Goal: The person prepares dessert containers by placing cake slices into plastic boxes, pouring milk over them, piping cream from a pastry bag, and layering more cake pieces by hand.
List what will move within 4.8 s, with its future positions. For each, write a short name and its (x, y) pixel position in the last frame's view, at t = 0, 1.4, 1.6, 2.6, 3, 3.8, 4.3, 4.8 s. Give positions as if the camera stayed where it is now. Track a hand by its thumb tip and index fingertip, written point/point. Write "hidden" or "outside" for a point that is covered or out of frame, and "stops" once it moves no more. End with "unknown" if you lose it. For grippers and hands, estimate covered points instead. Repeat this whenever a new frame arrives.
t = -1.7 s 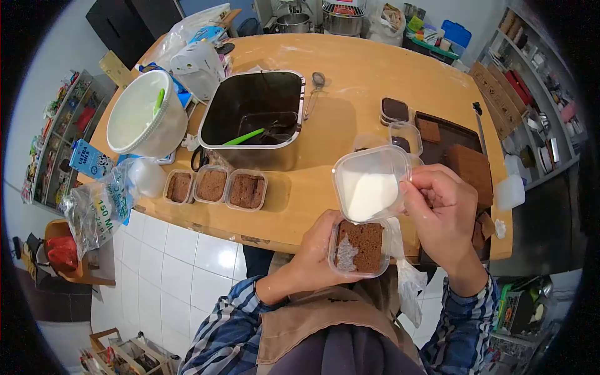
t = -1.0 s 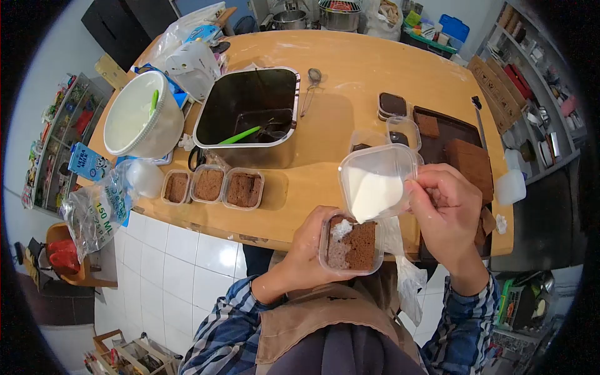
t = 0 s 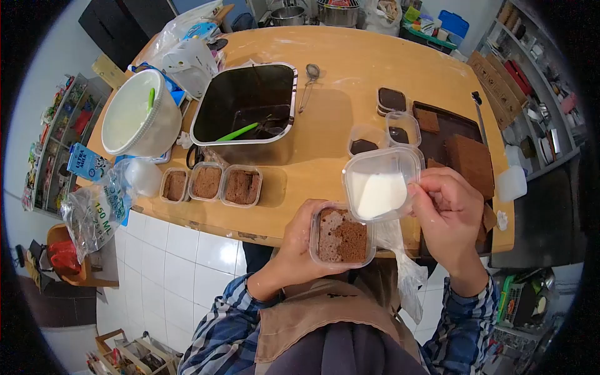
clear plastic tub of milk: (382, 185) (362, 210) (366, 210) (377, 192) (374, 193) (407, 163) (414, 165) (333, 195)
clear plastic dessert box with layered cake: (342, 235) (328, 236) (327, 235) (337, 236) (337, 234) (321, 172) (330, 123) (330, 123)
left hand: (354, 268)/(335, 205) (357, 255)/(332, 201) (357, 255)/(332, 200) (348, 266)/(328, 206) (350, 266)/(329, 205) (331, 188)/(298, 154) (328, 172)/(296, 148) (303, 212)/(298, 195)
right hand: (413, 191)/(420, 186) (398, 215)/(405, 210) (400, 216)/(407, 212) (408, 199)/(416, 194) (405, 199)/(412, 194) (431, 168)/(429, 175) (437, 173)/(435, 178) (355, 193)/(357, 199)

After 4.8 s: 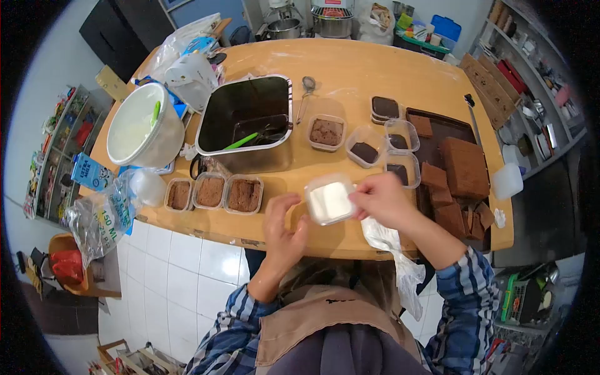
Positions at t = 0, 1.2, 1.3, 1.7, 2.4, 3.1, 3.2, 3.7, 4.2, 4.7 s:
clear plastic tub of milk: (331, 200) (301, 201) stops
clear plastic dessert box with chocolate base: (365, 147) (369, 175) (381, 200) (397, 245) (372, 223) (376, 217) (377, 218) (374, 219) stops
square chocolate cake slice: (450, 219) (450, 219) (450, 219) (450, 219) (449, 218) (484, 214) (486, 215) (480, 224) (486, 221) (483, 220)
left hand: (303, 216)/(297, 201) (311, 245)/(304, 232) (307, 240)/(317, 223) (347, 243)/(354, 222) (336, 235)/(337, 208) (344, 236)/(342, 205) (345, 237)/(342, 205) (341, 237)/(339, 207) stops
right hand: (351, 197)/(354, 203) (360, 204)/(371, 152) (362, 233)/(369, 176) (375, 273)/(383, 204) (438, 234)/(465, 210) (500, 218)/(481, 203) (501, 219)/(483, 203) (496, 223)/(485, 209) (497, 225)/(494, 220) (492, 219)/(496, 213)

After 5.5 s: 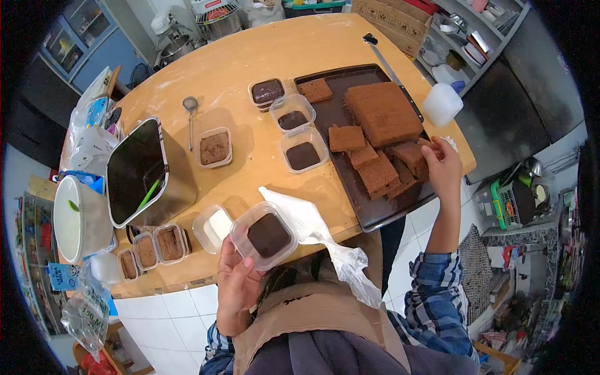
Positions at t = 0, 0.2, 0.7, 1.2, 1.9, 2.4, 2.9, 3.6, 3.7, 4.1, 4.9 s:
clear plastic dessert box with chocolate base: (265, 235) (265, 235) (258, 237) (258, 237) (265, 237) (289, 229) (288, 232) (285, 233) (284, 233) (279, 232) (275, 233)
square chocolate cake slice: (378, 173) (378, 173) (378, 173) (369, 175) (399, 182) (345, 207) (286, 229) (284, 230) (281, 231) stops
left hand: (251, 258)/(243, 226) (250, 257)/(242, 225) (241, 259)/(236, 228) (242, 259)/(238, 228) (252, 259)/(242, 225) (278, 253)/(262, 217) (280, 257)/(260, 219) (280, 257)/(259, 221) (277, 257)/(258, 221) (271, 256)/(253, 221) (278, 261)/(249, 217)
right hand: (426, 148)/(432, 140) (414, 160)/(420, 153) (378, 176)/(392, 169) (375, 169)/(393, 153) (413, 179)/(415, 166) (362, 207)/(363, 171) (302, 232)/(310, 197) (306, 243)/(300, 217) (311, 244)/(296, 216) (317, 243)/(294, 218) (310, 240)/(296, 218)

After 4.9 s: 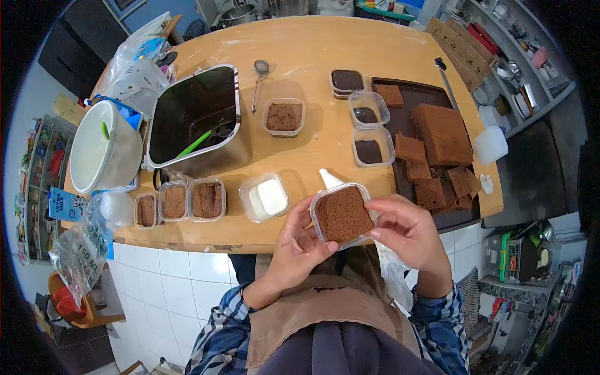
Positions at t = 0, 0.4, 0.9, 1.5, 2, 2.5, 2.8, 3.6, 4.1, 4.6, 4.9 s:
clear plastic dessert box with chocolate base: (343, 217) (348, 229) (350, 255) (349, 252) (349, 251) (348, 253) (351, 258) (342, 253) (341, 254) (335, 235) (332, 238)
square chocolate cake slice: (343, 215) (349, 229) (350, 254) (349, 251) (349, 250) (347, 253) (349, 260) (342, 252) (341, 252) (333, 234) (330, 237)
left hand: (337, 245)/(318, 194) (319, 239)/(322, 219) (313, 230)/(354, 225) (327, 259)/(343, 218) (326, 253)/(345, 218) (303, 218)/(356, 219) (309, 219)/(359, 227) (295, 205)/(352, 218) (297, 200)/(356, 217) (302, 253)/(317, 201) (300, 259)/(318, 201)
right hand: (377, 231)/(370, 207) (381, 220)/(377, 205) (374, 229)/(366, 219) (367, 237)/(361, 224) (363, 232)/(358, 221) (363, 254)/(350, 245) (356, 253)/(343, 244) (366, 271)/(364, 255) (361, 270)/(360, 250) (361, 252)/(361, 232) (361, 252)/(363, 229)

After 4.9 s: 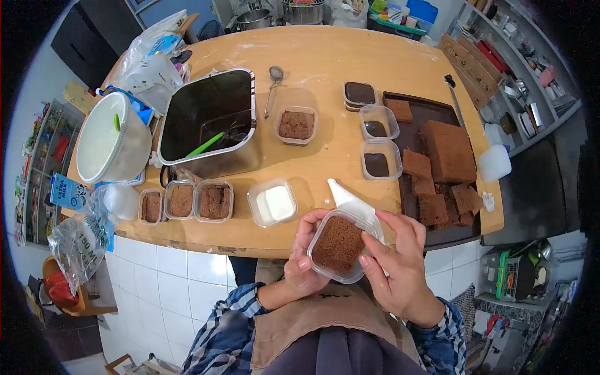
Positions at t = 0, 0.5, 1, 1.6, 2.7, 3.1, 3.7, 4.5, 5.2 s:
clear plastic dessert box with chocolate base: (339, 247) (341, 252) (349, 261) (351, 267) (352, 251) (366, 243) (372, 248) (372, 233) (369, 229)
square chocolate cake slice: (337, 246) (339, 250) (345, 262) (350, 265) (351, 249) (372, 242) (367, 249) (366, 236) (364, 232)
left hand: (308, 265)/(327, 210) (313, 268)/(335, 214) (319, 260)/(349, 217) (329, 245)/(360, 217) (308, 217)/(364, 214) (331, 212)/(376, 225) (337, 209)/(384, 232) (348, 205)/(384, 236) (343, 201)/(381, 230)
right hand: (366, 261)/(369, 239) (360, 263)/(362, 237) (359, 261)/(357, 239) (363, 278)/(347, 258) (384, 246)/(386, 227) (383, 259)/(379, 245) (361, 273)/(354, 247) (390, 262)/(397, 247) (398, 258)/(401, 239)

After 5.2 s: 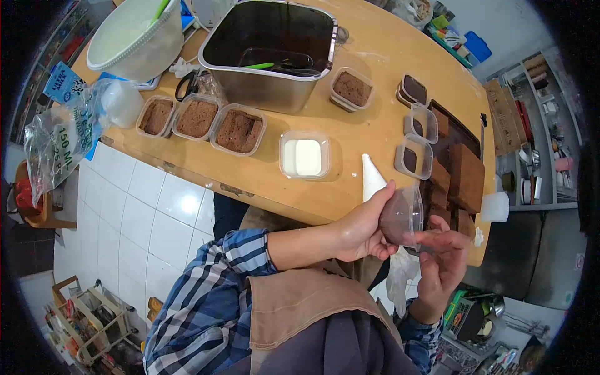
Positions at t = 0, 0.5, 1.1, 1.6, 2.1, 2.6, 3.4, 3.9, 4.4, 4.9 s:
clear plastic dessert box with chocolate base: (402, 217) (399, 202) (397, 226) (395, 230) (403, 240) (401, 241) (401, 237) (400, 234) (399, 230) (397, 222)
square chocolate cake slice: (397, 218) (401, 203) (398, 225) (394, 228) (398, 237) (395, 239) (395, 235) (395, 233) (393, 230) (392, 222)
left hand: (388, 181)/(411, 223) (376, 172)/(411, 202) (381, 242)/(400, 194) (371, 216)/(399, 197) (394, 260)/(413, 208) (386, 272)/(416, 213) unknown
right hand: (424, 254)/(438, 237) (432, 247)/(445, 222) (413, 263)/(427, 219) (413, 262)/(431, 219) (419, 264)/(436, 225) (417, 267)/(424, 229) (402, 283)/(424, 233) (410, 284)/(429, 233) (400, 277)/(417, 226) (401, 263)/(424, 213)

